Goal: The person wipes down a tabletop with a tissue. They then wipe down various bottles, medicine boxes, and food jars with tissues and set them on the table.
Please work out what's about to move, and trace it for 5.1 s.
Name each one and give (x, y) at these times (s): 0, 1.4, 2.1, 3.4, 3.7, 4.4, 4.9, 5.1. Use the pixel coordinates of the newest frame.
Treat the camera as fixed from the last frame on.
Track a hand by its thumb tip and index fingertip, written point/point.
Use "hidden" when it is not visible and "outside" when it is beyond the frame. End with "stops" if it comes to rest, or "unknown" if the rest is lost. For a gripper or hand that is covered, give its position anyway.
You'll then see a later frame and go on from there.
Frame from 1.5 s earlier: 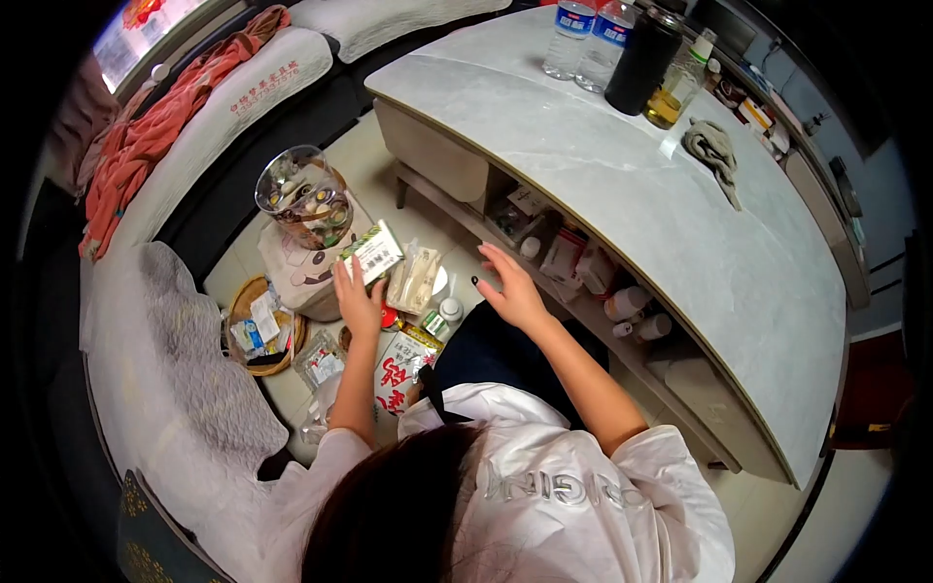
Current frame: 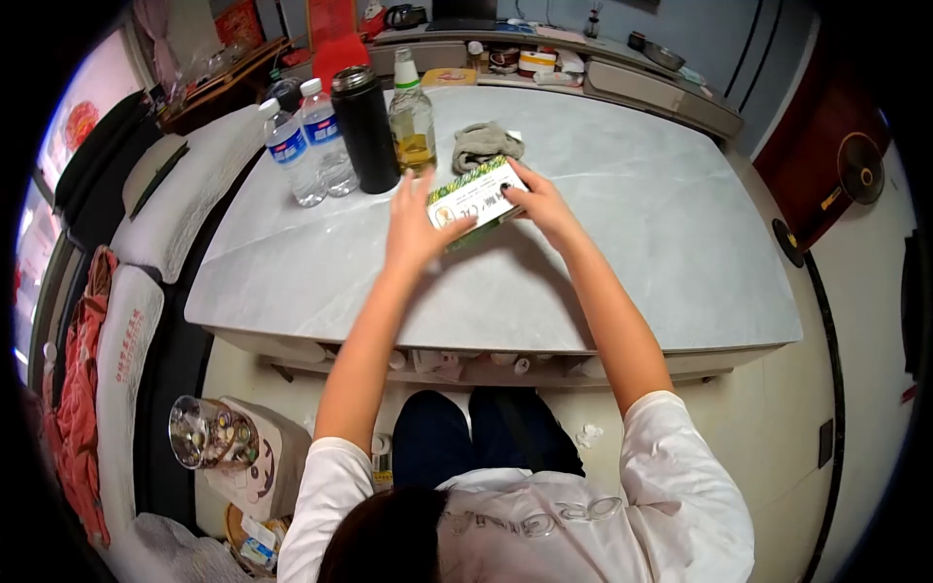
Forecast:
large green and white medicine box: (475, 201) (443, 204) (395, 250) hidden (446, 205) (455, 182) (491, 208) (486, 191)
gray cloth: (485, 144) (523, 178) (556, 185) stops
white tissue: hidden hidden hidden (397, 271) (586, 143) (491, 174) (515, 164) (517, 158)
left hand: (469, 223)/(434, 180) (423, 206)/(407, 191) (317, 447)/(306, 448) (411, 336)/(393, 302) (455, 245)/(410, 178) (472, 218)/(448, 162) (487, 217)/(484, 204) (482, 208)/(476, 196)
right hand: (502, 191)/(503, 163) (533, 178)/(547, 141) (351, 405)/(314, 386) (466, 254)/(435, 242) (606, 161)/(603, 136) (505, 181)/(510, 147) (524, 167)/(531, 144) (530, 173)/(539, 147)

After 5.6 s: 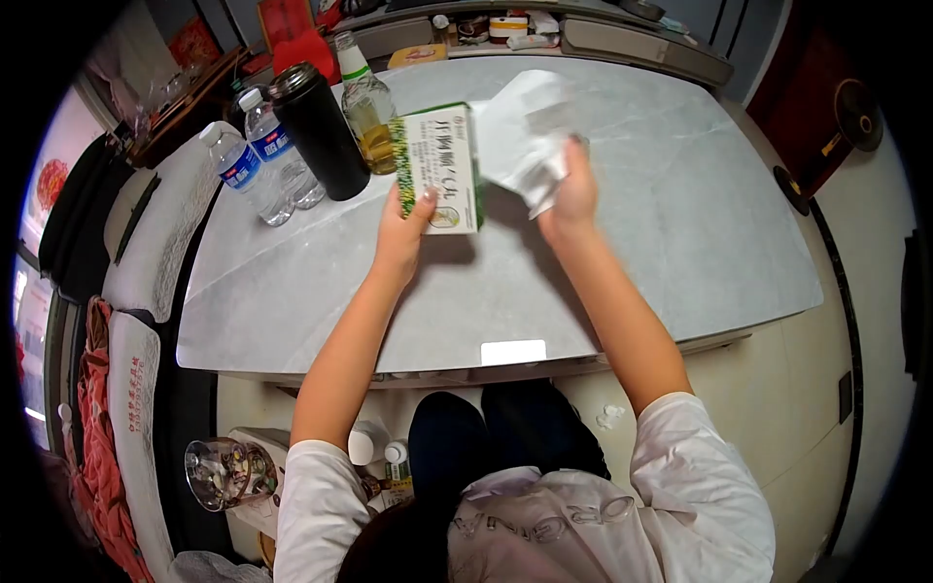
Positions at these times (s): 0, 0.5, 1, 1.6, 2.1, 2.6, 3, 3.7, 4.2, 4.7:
large green and white medicine box: (439, 169) (452, 176) (433, 192) (432, 180) (468, 170) (429, 161) (442, 157) (452, 211) (419, 216) (352, 210)
white tissue: (525, 136) (488, 180) (467, 199) (384, 196) (434, 173) (422, 193) (438, 185) (389, 192) (325, 232) (233, 311)
left hand: (440, 195)/(432, 179) (452, 205)/(438, 184) (403, 201)/(436, 183) (406, 181)/(413, 172) (493, 240)/(472, 183) (478, 230)/(479, 193) (440, 214)/(449, 186) (409, 182)/(407, 165) (318, 211)/(325, 208) (299, 319)/(284, 291)
right hand: (561, 141)/(540, 125) (475, 181)/(486, 152) (454, 195)/(467, 172) (455, 206)/(470, 161) (483, 178)/(471, 191) (474, 178)/(454, 191) (468, 191)/(470, 177) (472, 204)/(493, 135) (454, 204)/(468, 168) (379, 196)/(403, 173)

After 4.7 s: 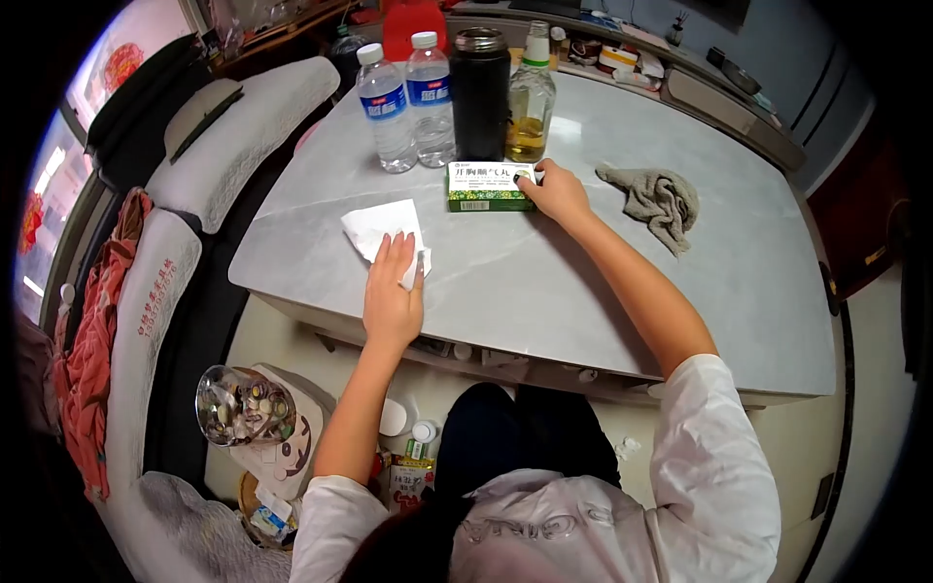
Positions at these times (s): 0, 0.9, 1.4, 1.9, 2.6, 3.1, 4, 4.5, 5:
white tissue: (383, 236) (378, 355) (378, 355) (351, 348) (365, 474) (414, 419) (460, 412) (463, 388) (451, 398)
small green and white medicine box: hidden (421, 485) (417, 451) (391, 460) (415, 458) (449, 454) (458, 426) (471, 431) (477, 447)
left hand: (419, 271)/(413, 237) (368, 404)/(327, 376) (430, 457)/(403, 439) (404, 451)/(380, 445) (386, 413)/(385, 388) (414, 408)/(402, 378) (406, 382)/(433, 353) (428, 389)/(431, 359) (433, 399)/(415, 375)
right hand: (523, 181)/(544, 169) (507, 333)/(504, 288) (486, 370)/(475, 336) (420, 364)/(401, 322) (441, 458)/(406, 420) (450, 417)/(439, 368) (480, 397)/(469, 372) (490, 393)/(484, 358) (482, 415)/(502, 356)

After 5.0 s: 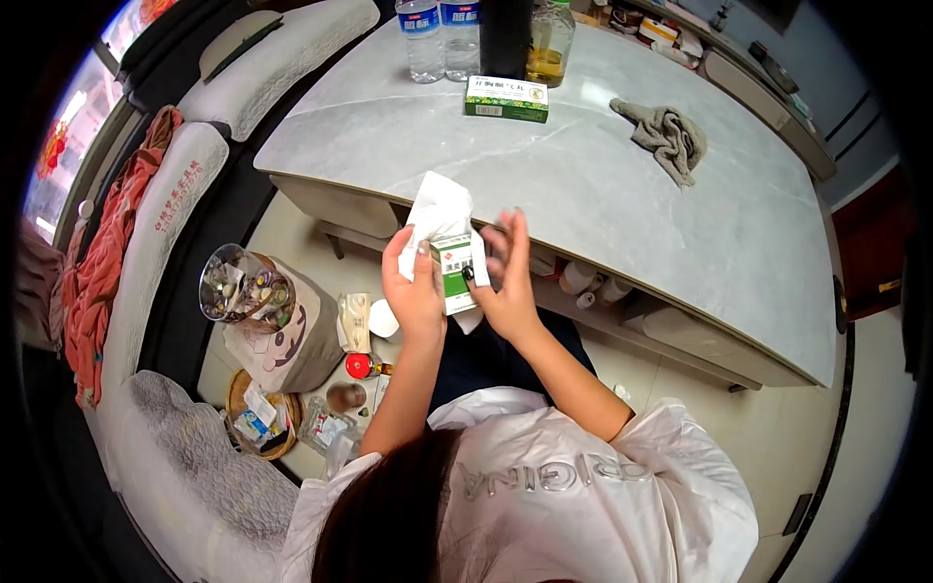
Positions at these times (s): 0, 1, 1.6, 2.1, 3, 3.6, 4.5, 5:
white tissue: (437, 216) (462, 232) (446, 232) (470, 240) (465, 240) (454, 244) (322, 321) (339, 365)
small green and white medicine box: (455, 273) (479, 256) (476, 283) (482, 304) (488, 267) (599, 129) (558, 86) (558, 86)
left hand: (425, 248)/(411, 227) (464, 271)/(468, 242) (438, 266)/(474, 253) (468, 269)/(470, 244) (474, 276)/(471, 258) (435, 260)/(442, 258) (322, 337)/(320, 327) (336, 372)/(334, 361)
right hand: (468, 269)/(495, 217) (494, 247)/(504, 218) (493, 319)/(491, 233) (497, 329)/(485, 261) (499, 299)/(499, 236) (607, 141)/(607, 101) (553, 87)/(564, 54) (405, 321)/(403, 311)

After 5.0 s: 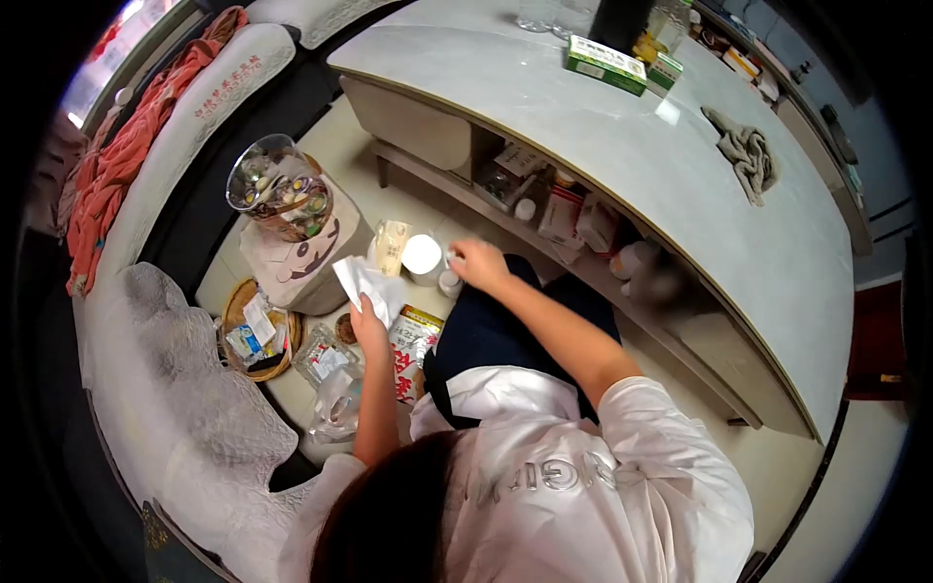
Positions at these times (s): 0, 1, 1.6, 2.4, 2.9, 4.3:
white tissue: (369, 287) (399, 268) (483, 206) (509, 196) (537, 197) (552, 232)
white pill bottle with red label: (450, 281) (436, 277) (533, 227) (561, 209) (559, 234) (572, 276)
left hand: (362, 294)/(361, 284) (389, 276)/(404, 266) (490, 227)/(487, 211) (532, 220)/(534, 204) (538, 226)/(553, 210) (532, 214)/(558, 221)
right hand: (452, 258)/(452, 246) (445, 272)/(442, 248) (562, 201)/(542, 190) (585, 178)/(567, 168) (583, 199)/(570, 179) (572, 235)/(583, 201)

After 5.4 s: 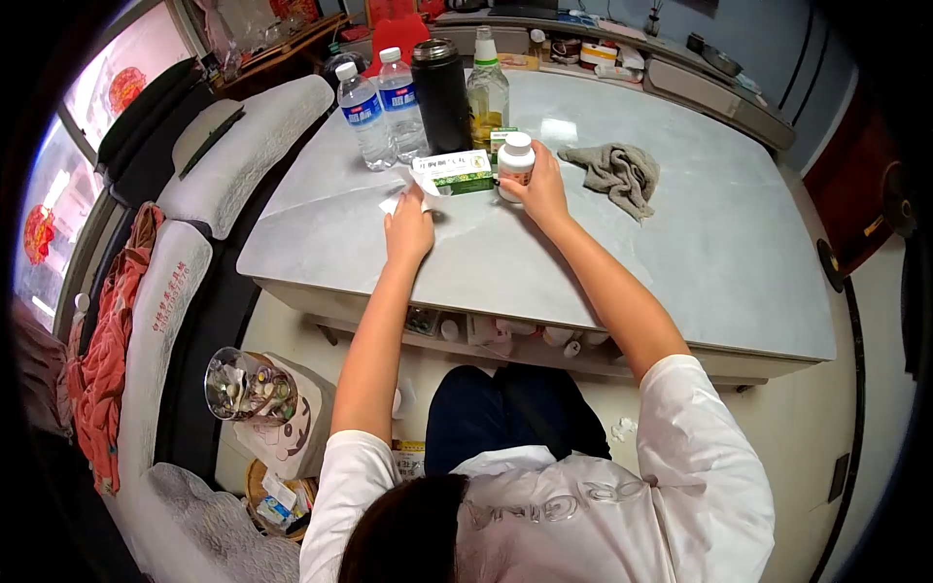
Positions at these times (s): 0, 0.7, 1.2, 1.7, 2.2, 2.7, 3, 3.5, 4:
white tissue: (410, 187) (411, 182) (394, 244) (391, 394) (412, 439) stops
left hand: (425, 210)/(416, 186) (414, 202)/(407, 174) (391, 271)/(393, 241) (396, 419)/(392, 391) (419, 446)/(405, 433) (396, 463)/(363, 464) (384, 434)/(362, 452) (378, 432)/(354, 441) (390, 449)/(370, 448)
right hand: (503, 180)/(530, 141) (513, 186)/(541, 145) (511, 184)/(518, 189) (419, 367)/(400, 344) (415, 441)/(405, 435) (415, 441)/(407, 431) stops

